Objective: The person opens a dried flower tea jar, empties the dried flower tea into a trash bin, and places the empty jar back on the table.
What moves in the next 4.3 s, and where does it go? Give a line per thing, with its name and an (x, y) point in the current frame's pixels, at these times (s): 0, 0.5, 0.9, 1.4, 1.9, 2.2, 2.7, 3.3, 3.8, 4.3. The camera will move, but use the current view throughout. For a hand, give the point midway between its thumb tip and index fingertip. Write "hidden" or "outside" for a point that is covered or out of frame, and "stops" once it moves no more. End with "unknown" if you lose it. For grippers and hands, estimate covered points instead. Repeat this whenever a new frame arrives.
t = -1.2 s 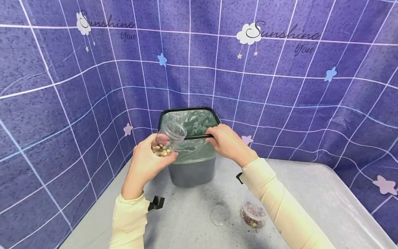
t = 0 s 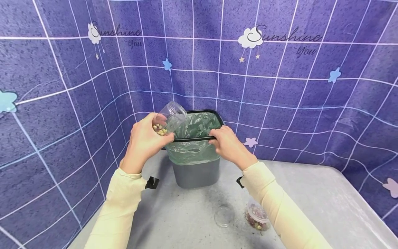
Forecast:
tall clear plastic jar: (169, 119) (171, 117) (171, 115) (172, 111) (175, 109) (176, 110) (177, 112) (179, 111) stops
left hand: (164, 128) (164, 126) (161, 122) (161, 116) (161, 113) (162, 112) (164, 113) (165, 110) stops

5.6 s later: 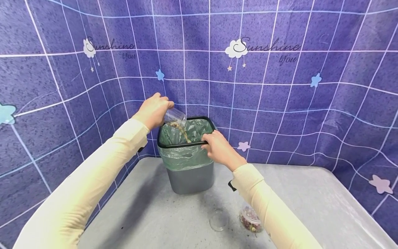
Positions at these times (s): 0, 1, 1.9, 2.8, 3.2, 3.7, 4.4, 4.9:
tall clear plastic jar: (173, 116) (175, 118) (175, 118) (173, 113) (170, 109) (170, 108) (164, 104) (158, 113)
left hand: (161, 114) (169, 111) (169, 112) (160, 113) (158, 112) (161, 115) (162, 115) (159, 122)

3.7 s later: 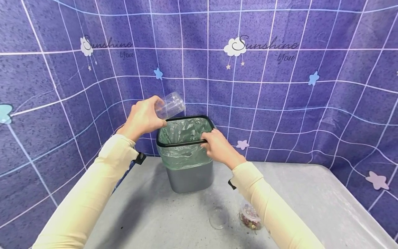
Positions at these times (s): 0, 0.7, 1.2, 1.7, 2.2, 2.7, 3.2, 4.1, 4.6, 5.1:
tall clear plastic jar: (169, 107) (163, 103) (157, 112) (159, 127) (168, 144) (172, 156) (170, 161) (172, 167) (179, 173) (182, 178)
left hand: (160, 114) (161, 114) (158, 121) (161, 136) (170, 152) (173, 165) (172, 170) (174, 175) (179, 182) (181, 185)
right hand: (199, 146) (199, 146) (199, 145) (199, 145) (199, 145) (199, 146) (198, 145) (196, 143) (199, 141) (205, 139)

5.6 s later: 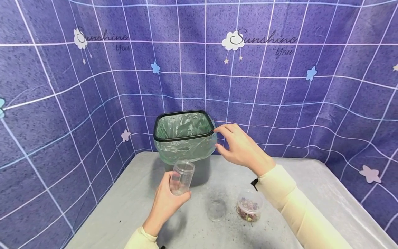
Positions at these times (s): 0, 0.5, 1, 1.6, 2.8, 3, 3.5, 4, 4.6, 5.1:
tall clear plastic jar: (182, 178) (184, 183) (185, 186) (190, 192) (191, 198) stops
left hand: (181, 184) (184, 190) (186, 193) (190, 198) (191, 203) (191, 204) (190, 202) (186, 192) (203, 188) (225, 192)
right hand: (212, 138) (221, 148) (230, 158) (238, 165) (255, 174) (257, 175) (261, 177) (260, 179) (263, 183) (267, 186)

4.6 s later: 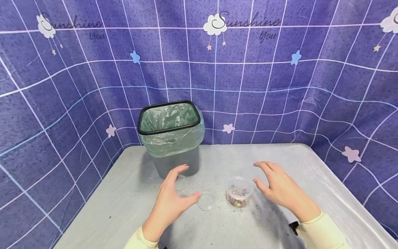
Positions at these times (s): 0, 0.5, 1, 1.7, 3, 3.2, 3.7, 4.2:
short round clear tub of dried flowers: (238, 192) (238, 192) (238, 192) (238, 192) (237, 190) (236, 188) (229, 183) (226, 176)
left hand: (189, 181) (212, 183) (225, 190) (232, 192) (232, 193) (230, 190) (226, 183) (223, 177)
right hand: (250, 172) (254, 174) (258, 176) (261, 179) (258, 182) (258, 180) (256, 175) (252, 167)

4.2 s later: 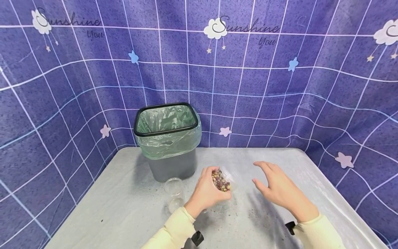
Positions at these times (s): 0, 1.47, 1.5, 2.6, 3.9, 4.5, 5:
short round clear tub of dried flowers: (223, 180) (221, 170) (221, 170) (220, 172) stops
left hand: (220, 181) (216, 172) (216, 172) (216, 174) (215, 174) stops
right hand: (250, 171) (227, 159) (226, 159) (220, 163) (218, 159) stops

